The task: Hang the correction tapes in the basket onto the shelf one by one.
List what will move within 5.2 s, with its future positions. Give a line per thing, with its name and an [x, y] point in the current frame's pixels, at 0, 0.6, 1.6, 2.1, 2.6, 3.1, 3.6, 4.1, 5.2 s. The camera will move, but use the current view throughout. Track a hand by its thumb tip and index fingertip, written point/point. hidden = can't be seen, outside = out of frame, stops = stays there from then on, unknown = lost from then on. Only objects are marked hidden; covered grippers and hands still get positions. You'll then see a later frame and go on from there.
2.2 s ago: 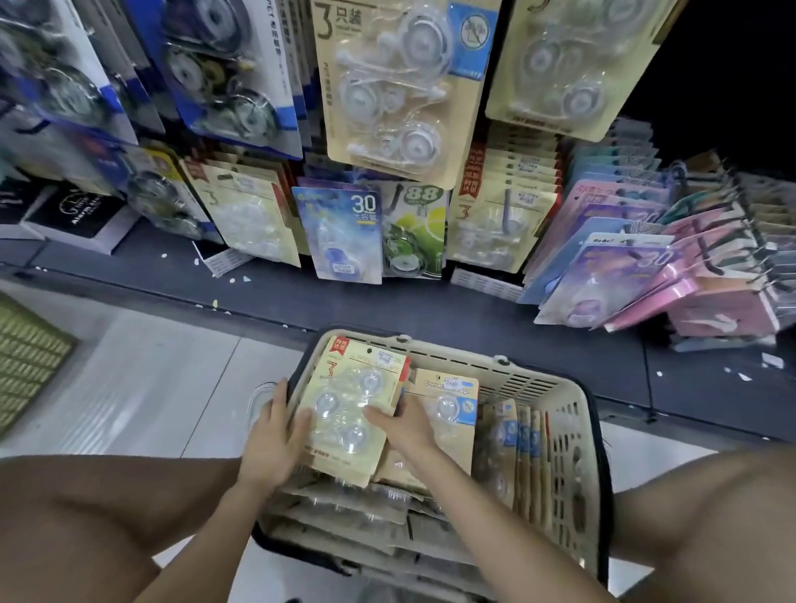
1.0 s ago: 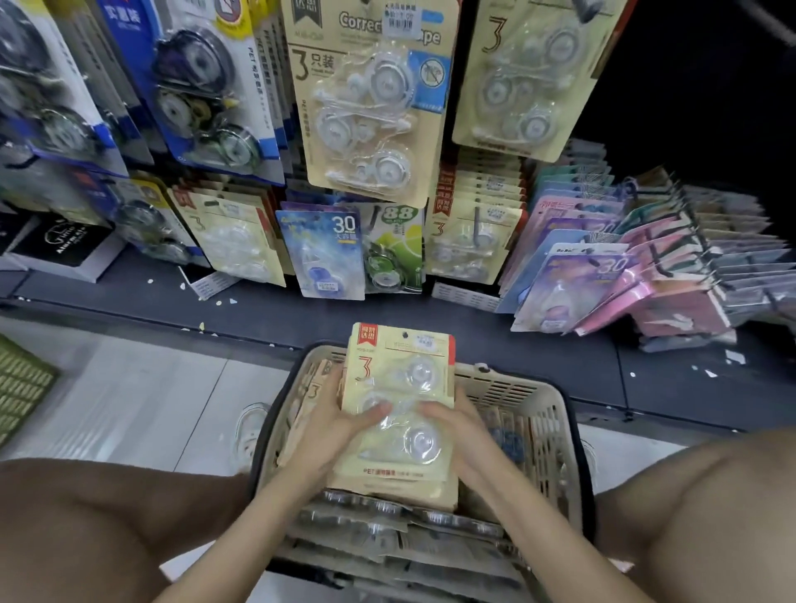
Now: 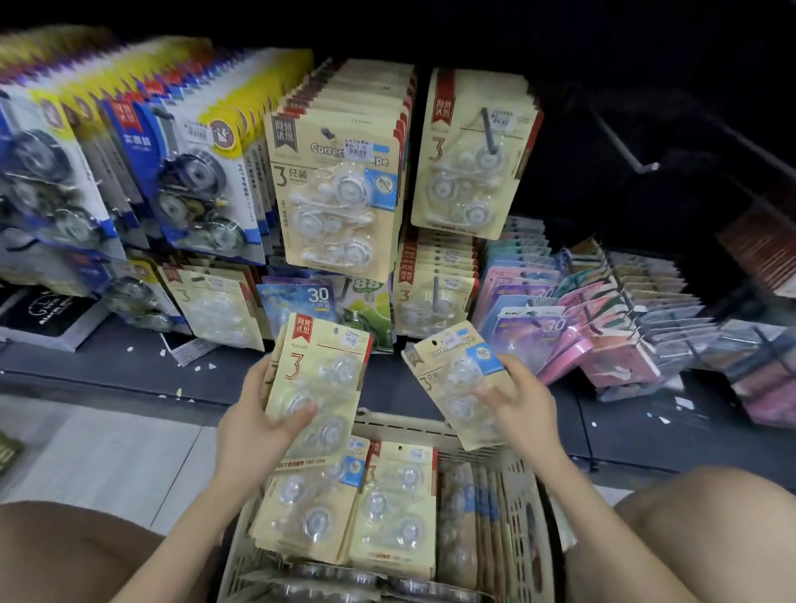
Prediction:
pale yellow correction tape pack with red label: [317, 392] [295, 239] [311, 157] [396, 211] [460, 233] [502, 251] [479, 213] [473, 185] [473, 185]
tan correction tape pack with blue label: hidden hidden hidden [311, 186] [349, 248] [312, 224] [310, 207] [317, 209] [480, 229]
tan correction tape pack with blue label: [463, 383] [536, 205] [483, 157] [601, 3] [601, 3] [601, 3] [601, 3] hidden hidden
left hand: [315, 401]/[279, 353] [292, 253]/[225, 187] [320, 163]/[240, 83] [408, 224]/[351, 154] [320, 193]/[330, 183] [254, 164]/[263, 132] [258, 150]/[265, 119] [269, 153]/[271, 125] [371, 211]/[356, 135]
right hand: [475, 384]/[480, 361] [534, 223]/[574, 162] [503, 183]/[524, 193] [445, 200]/[450, 186] [501, 215]/[510, 201] [526, 236]/[550, 204] [505, 202]/[521, 174] [503, 188]/[553, 163] [512, 185]/[532, 154]

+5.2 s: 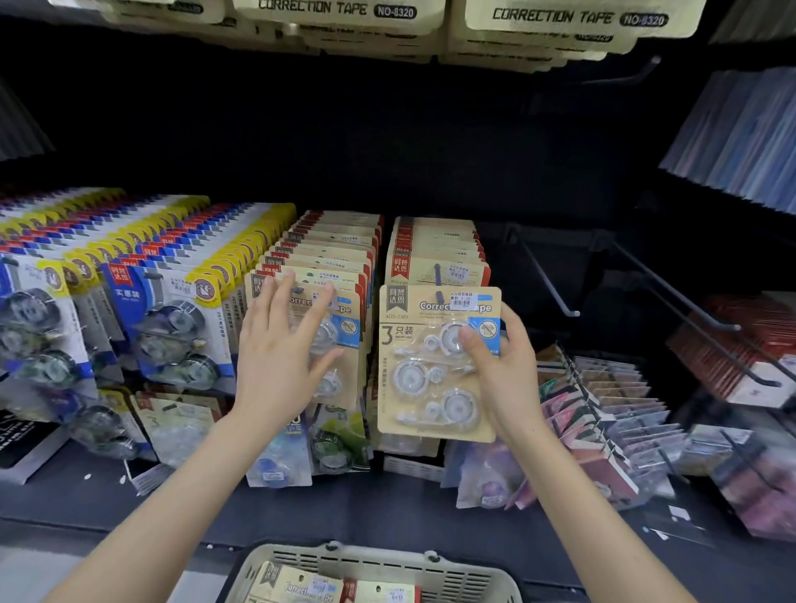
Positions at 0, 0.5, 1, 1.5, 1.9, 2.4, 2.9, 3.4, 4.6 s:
tan correction tape pack with blue label: [438, 362] [431, 323] stops
pale yellow correction tape pack with red label: [382, 593] [382, 593] [382, 593] [382, 593] [382, 593] [382, 593] outside outside [406, 488]
tan correction tape pack with blue label: hidden hidden hidden hidden hidden hidden hidden [425, 578] [357, 499]
tan correction tape pack with blue label: hidden hidden hidden hidden hidden hidden hidden outside [595, 502]
beige shopping basket with black rim: [376, 577] [376, 577] [376, 577] outside outside outside outside stops
left hand: [338, 345]/[323, 285] [337, 350]/[324, 286] [271, 538]/[248, 521] outside/[229, 577] outside/[300, 581] outside/[322, 599] outside/[326, 599] outside/[432, 581] [416, 516]/[379, 482]
right hand: [460, 326]/[475, 300] [455, 304]/[488, 279] [454, 562]/[465, 559] outside outside outside/[601, 600] outside outside/[484, 587] [602, 467]/[594, 450]

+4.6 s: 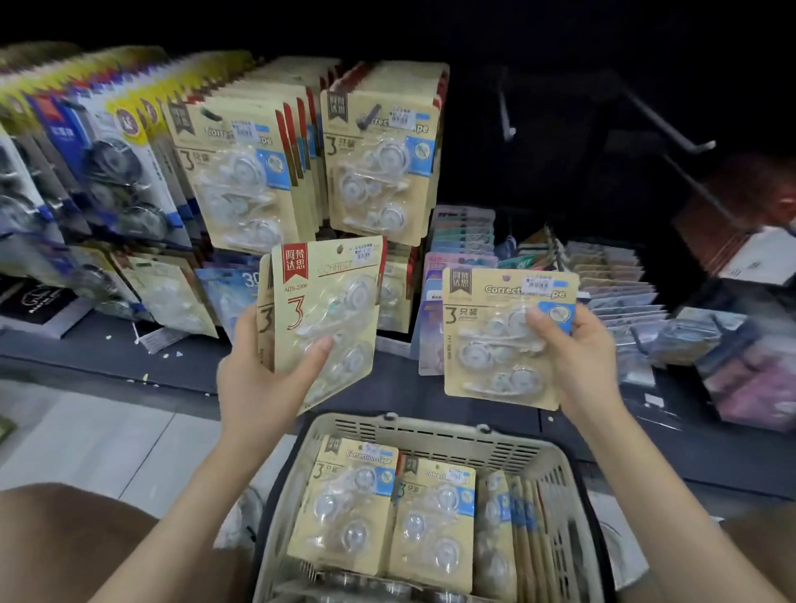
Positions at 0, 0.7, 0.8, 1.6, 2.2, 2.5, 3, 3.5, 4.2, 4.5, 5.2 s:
pale yellow correction tape pack with red label: [326, 321] [216, 94] [215, 82] [169, 39] [274, 106] [320, 178] [368, 175] [358, 189] [358, 148] [332, 33] [332, 33]
tan correction tape pack with blue label: [265, 317] [152, 132] [153, 125] [105, 103] [223, 139] [265, 242] [210, 192] [230, 202] [249, 226] [353, 281] [391, 245]
tan correction tape pack with blue label: [507, 337] [380, 187] [380, 185] [373, 166] [334, 23] [334, 23] [334, 23] [334, 23] hidden hidden hidden
left hand: [328, 340]/[289, 305] [228, 106]/[148, 69] [226, 98]/[144, 56] [182, 66]/[96, 8] [274, 131]/[241, 95] [247, 157]/[265, 146] [125, 104]/[129, 99] [145, 103]/[148, 104] [168, 132]/[173, 128] [293, 191]/[307, 196] [268, 158]/[232, 111]
right hand: [529, 312]/[529, 299] [401, 146]/[409, 142] [400, 146]/[408, 141] [402, 139]/[403, 146] [300, 95]/[346, 80] [363, 179]/[386, 149] [389, 181]/[405, 127] [388, 180]/[412, 152] [397, 182]/[433, 167] [360, 182]/[367, 161] [377, 143]/[396, 114]

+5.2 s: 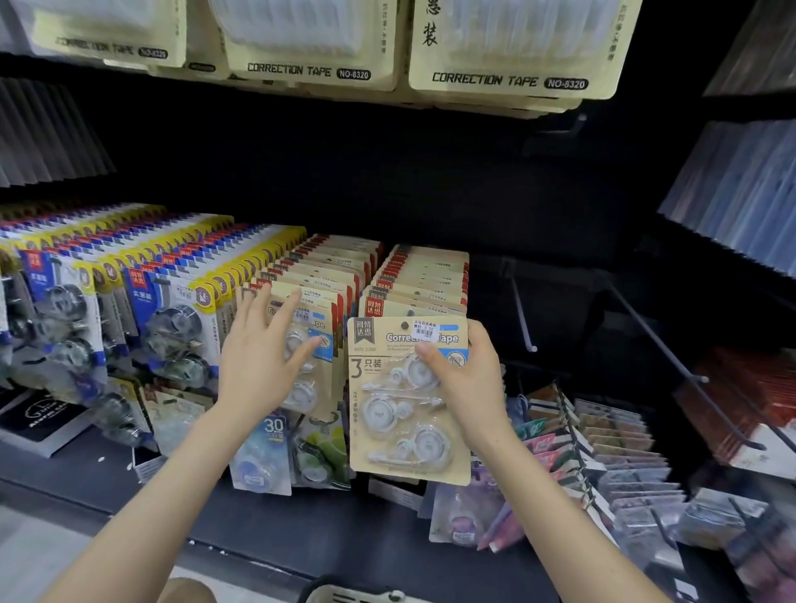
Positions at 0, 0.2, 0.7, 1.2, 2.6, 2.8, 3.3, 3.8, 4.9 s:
tan correction tape pack with blue label: [409, 398] [411, 389] [403, 361] [395, 321] stops
pale yellow correction tape pack with red label: hidden hidden hidden hidden outside [404, 598] [380, 591] outside [316, 602]
left hand: [317, 337]/[293, 294] [320, 346]/[296, 301] [316, 345]/[296, 296] [327, 580]/[302, 570] outside outside outside outside outside
right hand: [418, 343]/[434, 319] [418, 341]/[434, 320] [424, 346]/[452, 363] outside outside outside outside outside outside

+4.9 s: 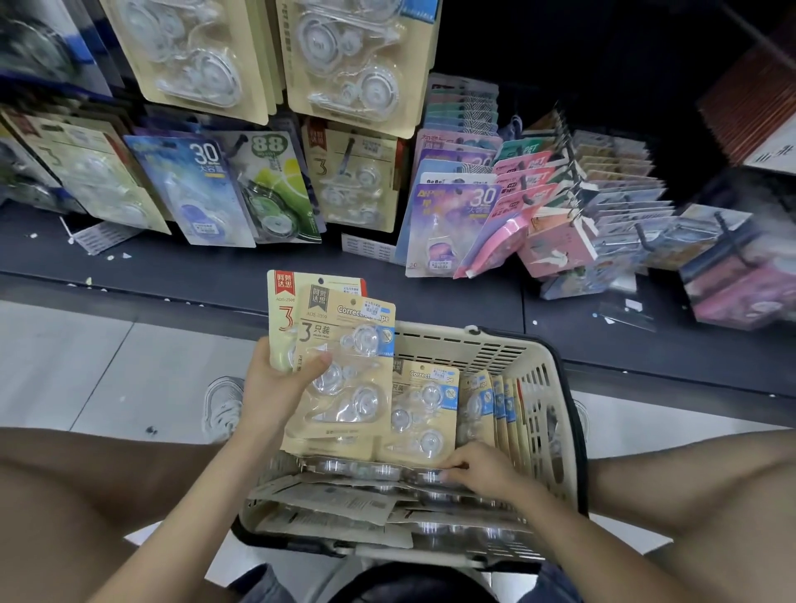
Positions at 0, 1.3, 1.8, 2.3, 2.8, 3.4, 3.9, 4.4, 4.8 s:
tan correction tape pack with blue label: [342, 370] outside outside outside outside [465, 70] [568, 61] [532, 37] outside
pale yellow correction tape pack with red label: [292, 317] outside outside outside outside [292, 56] outside outside outside
tan correction tape pack with blue label: [420, 414] [419, 42] [364, 45] [356, 56] [360, 38] [357, 59] stops
left hand: [329, 356]/[302, 335] outside outside outside outside outside outside outside outside
right hand: [435, 474]/[434, 473] outside/[474, 32] outside/[436, 50] [425, 14]/[407, 72] outside/[432, 14] [524, 11]/outside [618, 5]/outside outside outside

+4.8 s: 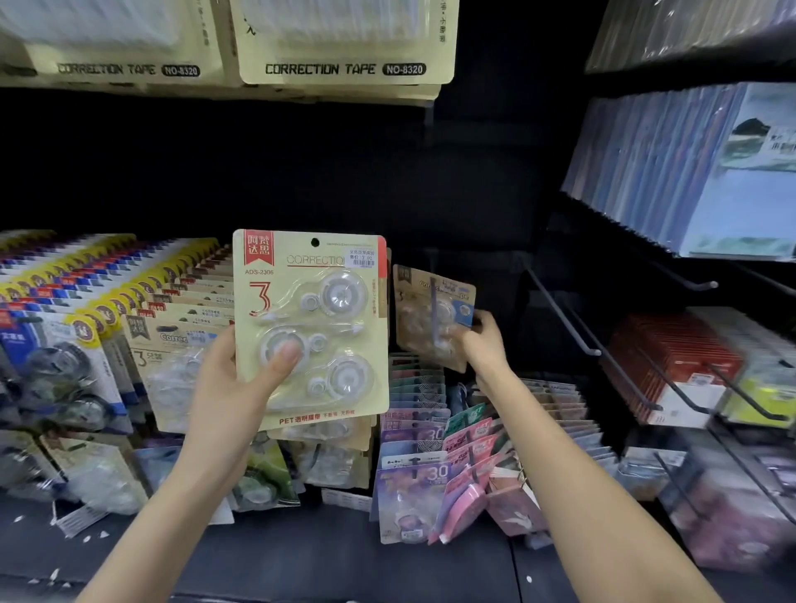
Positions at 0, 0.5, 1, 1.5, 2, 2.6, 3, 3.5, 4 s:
pale yellow correction tape pack with red label: [311, 328] [377, 369] [457, 428] [443, 390] [431, 314] [429, 298] stops
left hand: [301, 340]/[287, 316] [348, 417]/[337, 358] [322, 366]/[305, 334] [349, 361]/[328, 318] [348, 359]/[327, 316] [309, 470]/[287, 438] outside outside outside
right hand: [447, 324]/[460, 314] [441, 336]/[445, 309] [478, 387]/[478, 365] [467, 356]/[472, 341] [451, 300]/[461, 294] [500, 537]/[505, 533] outside outside outside

